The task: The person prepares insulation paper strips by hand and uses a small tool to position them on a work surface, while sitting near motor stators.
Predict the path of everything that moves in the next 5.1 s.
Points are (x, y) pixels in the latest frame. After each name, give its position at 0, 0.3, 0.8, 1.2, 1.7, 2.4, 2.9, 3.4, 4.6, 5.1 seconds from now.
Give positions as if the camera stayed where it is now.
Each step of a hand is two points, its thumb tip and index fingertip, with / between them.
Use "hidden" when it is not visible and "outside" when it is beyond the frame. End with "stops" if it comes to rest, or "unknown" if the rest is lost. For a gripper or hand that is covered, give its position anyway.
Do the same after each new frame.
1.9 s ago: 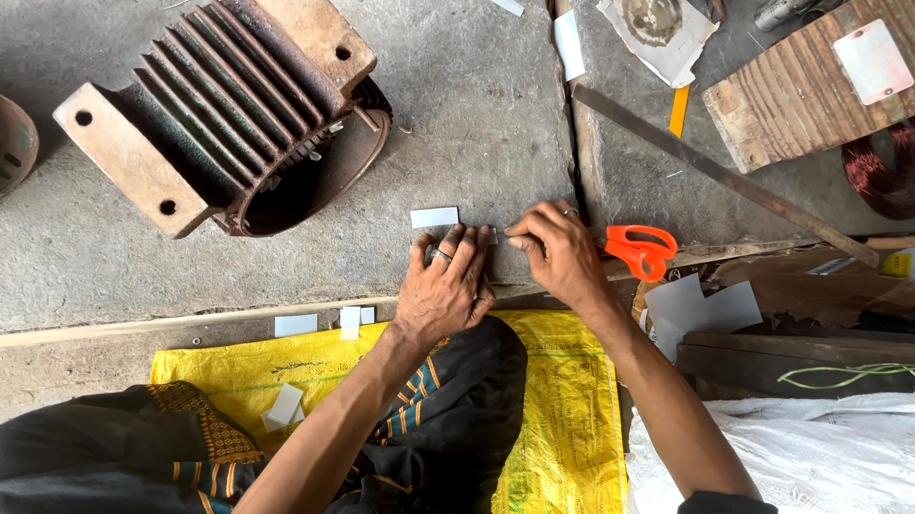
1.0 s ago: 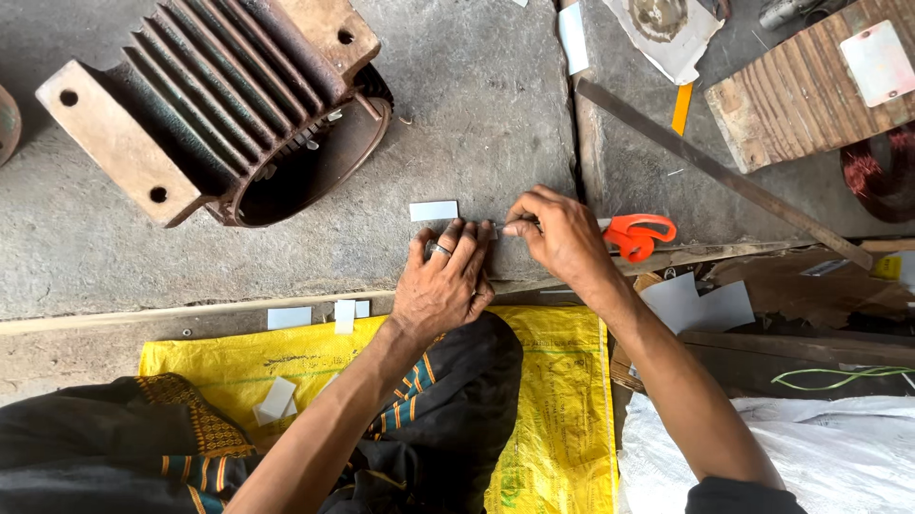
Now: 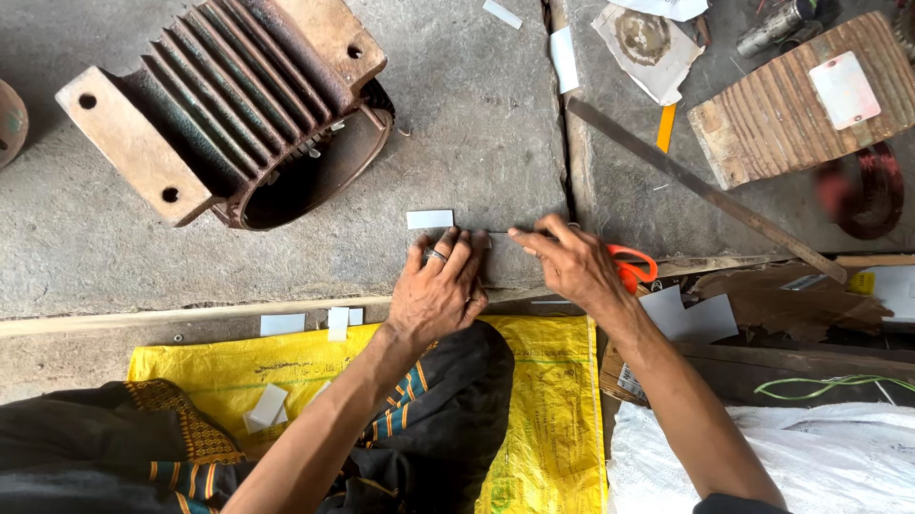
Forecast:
orange-handled scissors: (612, 258) (611, 274) (608, 283) (606, 281) (603, 288) (602, 288) (604, 286) (603, 287) (564, 385) (549, 377)
left hand: (483, 290)/(479, 233) (483, 289)/(478, 234) (479, 290)/(477, 230) (477, 288)/(475, 231) (479, 288)/(478, 228) (479, 288)/(478, 228) (478, 288)/(477, 227) (475, 281)/(477, 224) (480, 223)/(476, 217) (440, 236)/(434, 237)
right hand: (541, 247)/(513, 235) (533, 256)/(516, 241) (529, 262)/(516, 244) (528, 257)/(516, 242) (530, 261)/(514, 246) (529, 258)/(511, 243) (533, 252)/(515, 237) (525, 254)/(514, 238) (549, 332)/(548, 319) (530, 323)/(529, 309)

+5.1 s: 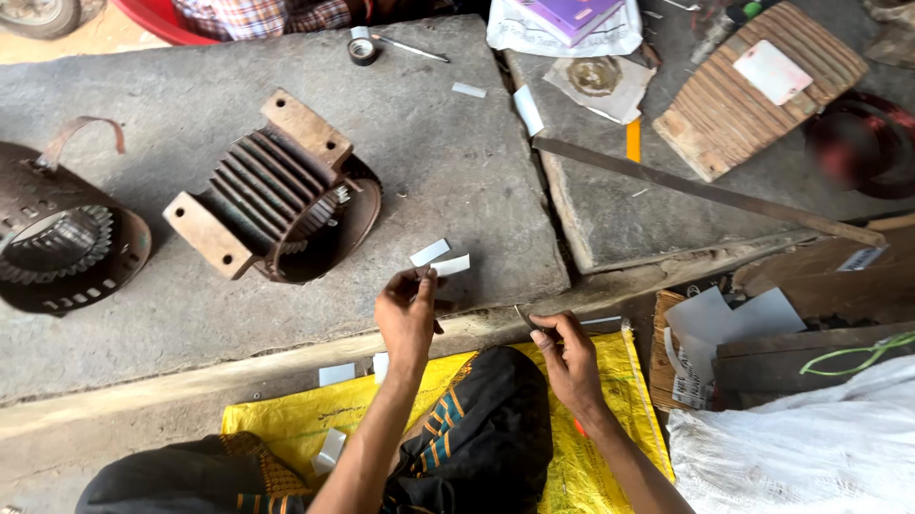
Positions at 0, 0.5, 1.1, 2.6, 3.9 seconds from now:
orange-handled scissors: (563, 380) (564, 371) (559, 351) (536, 320) (555, 297)
white insulation paper strip: (450, 266) (449, 288) (456, 282) (444, 278) (453, 271)
left hand: (434, 272)/(433, 275) (454, 314)/(447, 288) (473, 322)/(469, 280) (473, 318)/(458, 272) (478, 321)/(467, 268)
right hand: (532, 332)/(532, 321) (515, 325)/(517, 314) (489, 307)/(486, 292) (488, 293)/(485, 281) (533, 291)/(536, 287)

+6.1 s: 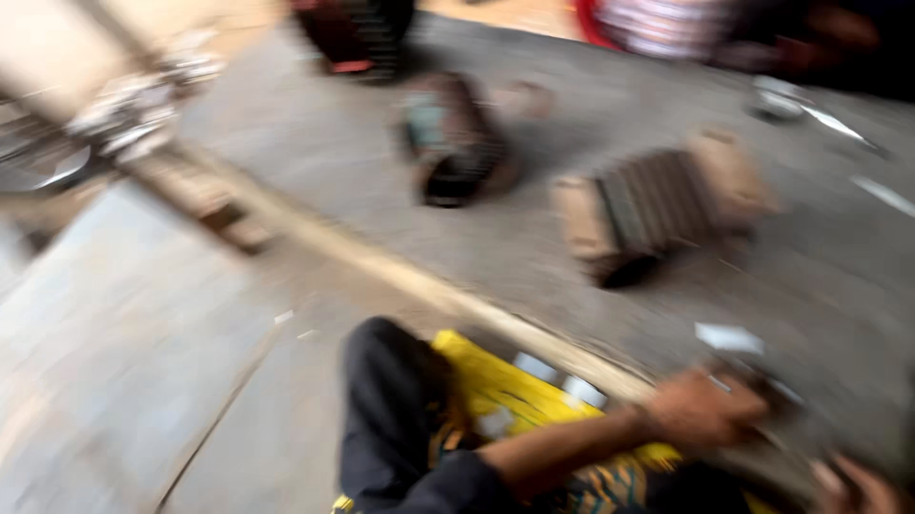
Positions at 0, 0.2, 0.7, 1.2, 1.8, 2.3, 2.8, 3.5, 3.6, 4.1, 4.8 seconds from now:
orange-handled scissors: hidden outside outside outside outside (880, 485) outside outside outside outside outside
white insulation paper strip: hidden hidden (838, 426) (825, 416) (810, 404) (799, 399) (805, 401) (815, 403) stops
left hand: (738, 431)/(755, 396) (722, 433)/(730, 392) (809, 488)/(852, 439) (797, 479)/(827, 423) (792, 471)/(823, 411) (786, 470)/(815, 407) (786, 475)/(825, 415) (795, 469)/(836, 416) (796, 468)/(834, 413) (800, 468)/(831, 408) (806, 469)/(836, 407)

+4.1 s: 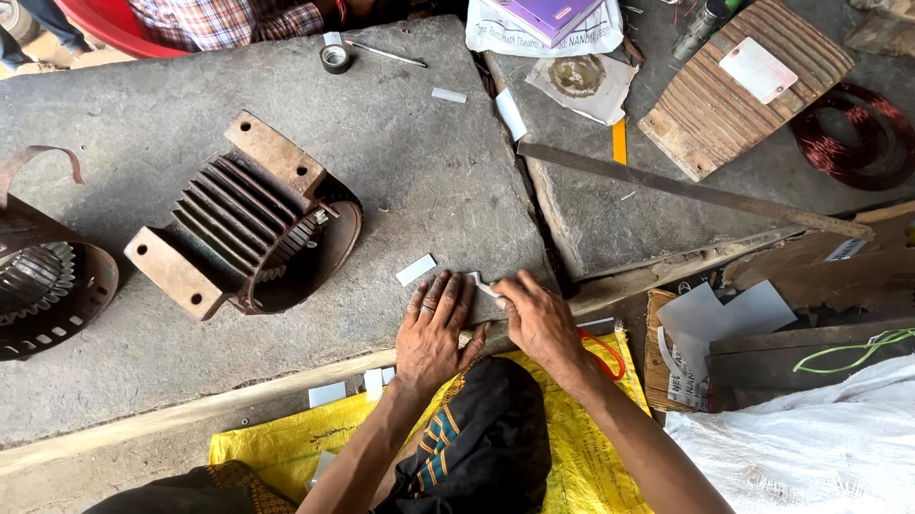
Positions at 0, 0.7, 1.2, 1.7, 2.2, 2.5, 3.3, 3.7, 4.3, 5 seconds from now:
orange-handled scissors: (579, 337) (581, 342) (579, 344) (579, 345) (587, 345) (603, 316) (603, 307) (596, 304) (600, 323) (593, 308)
left hand: (485, 327)/(467, 276) (486, 326)/(467, 274) (487, 327)/(471, 277) (497, 334)/(473, 276) (498, 343)/(475, 275) (495, 340)/(479, 275) (496, 341)/(486, 283) (497, 333)/(482, 284) (493, 335)/(481, 284) (494, 327)/(482, 276)
right hand: (506, 303)/(497, 288) (509, 302)/(503, 287) (507, 303)/(501, 287) (503, 301)/(499, 288) (515, 299)/(510, 288) (521, 290)/(511, 280) (522, 288)/(509, 280) (523, 284)/(509, 275) (524, 284)/(517, 273) (521, 287)/(508, 275)

